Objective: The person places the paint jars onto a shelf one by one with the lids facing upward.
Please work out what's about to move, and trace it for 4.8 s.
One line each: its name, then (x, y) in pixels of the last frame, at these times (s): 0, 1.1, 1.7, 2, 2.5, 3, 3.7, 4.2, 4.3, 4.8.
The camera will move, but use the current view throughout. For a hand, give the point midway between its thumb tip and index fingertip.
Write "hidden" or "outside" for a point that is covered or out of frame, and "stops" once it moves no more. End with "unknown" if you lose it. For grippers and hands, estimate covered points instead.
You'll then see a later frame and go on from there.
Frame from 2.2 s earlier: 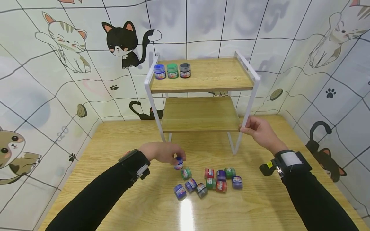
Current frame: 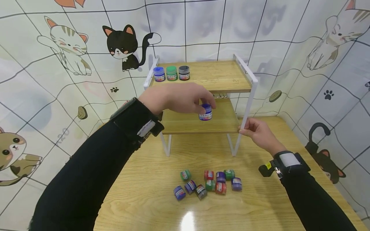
deep blue paint jar: (205, 112) (200, 72) stops
left hand: (213, 112) (207, 69) (205, 72) (207, 70) (206, 73) (198, 90) (190, 126) (185, 157) (185, 164) (182, 183)

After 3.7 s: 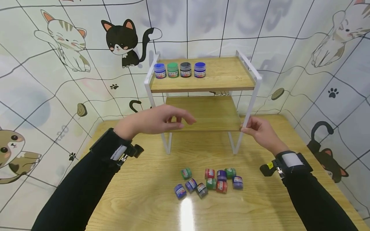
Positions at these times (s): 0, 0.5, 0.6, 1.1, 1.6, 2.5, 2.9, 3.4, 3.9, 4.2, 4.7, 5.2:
light blue paint jar: (180, 191) (180, 191) (180, 191) (180, 191) (180, 191) (179, 188) (179, 186) (177, 182) (178, 177) (180, 173) (183, 166) (189, 161)
left hand: (192, 125) (186, 157) (186, 163) (183, 182) (184, 189) (180, 190) (181, 186) (180, 183) (182, 178) (184, 175) (189, 168) (194, 163)

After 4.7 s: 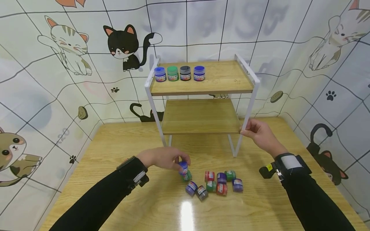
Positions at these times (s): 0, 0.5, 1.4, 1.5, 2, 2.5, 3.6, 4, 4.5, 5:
light blue paint jar: (183, 168) (189, 163) (208, 145) (210, 141) (219, 118) (221, 93) (213, 74) stops
left hand: (188, 170) (194, 165) (213, 146) (215, 142) (225, 119) (229, 93) (220, 71) (220, 72) (220, 70) (217, 83)

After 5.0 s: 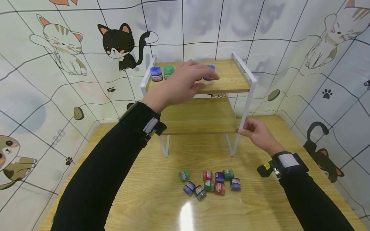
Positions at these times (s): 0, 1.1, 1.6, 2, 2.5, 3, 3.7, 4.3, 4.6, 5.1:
light green paint jar: (184, 176) (184, 176) (184, 176) (184, 176) (184, 176) (184, 176) (185, 174) (183, 170) stops
left hand: (214, 82) (210, 127) (200, 143) (195, 159) (191, 169) (192, 173) (192, 176) (188, 172) stops

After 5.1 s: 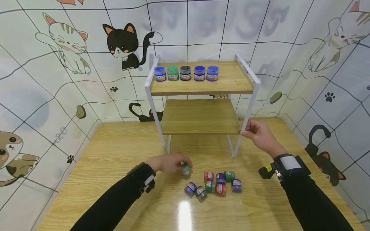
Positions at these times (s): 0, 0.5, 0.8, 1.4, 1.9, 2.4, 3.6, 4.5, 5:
light green paint jar: (186, 169) (186, 169) (186, 168) (189, 166) (193, 161) (198, 156) (217, 129) (230, 81) (225, 72)
left hand: (191, 170) (190, 171) (191, 171) (193, 169) (198, 163) (204, 158) (225, 131) (237, 81) (233, 70)

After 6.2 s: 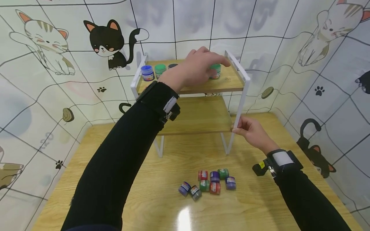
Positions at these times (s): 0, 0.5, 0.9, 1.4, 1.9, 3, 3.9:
left hand: (226, 69) (226, 95) (215, 118) (193, 142) (179, 160) (187, 190) (184, 184)

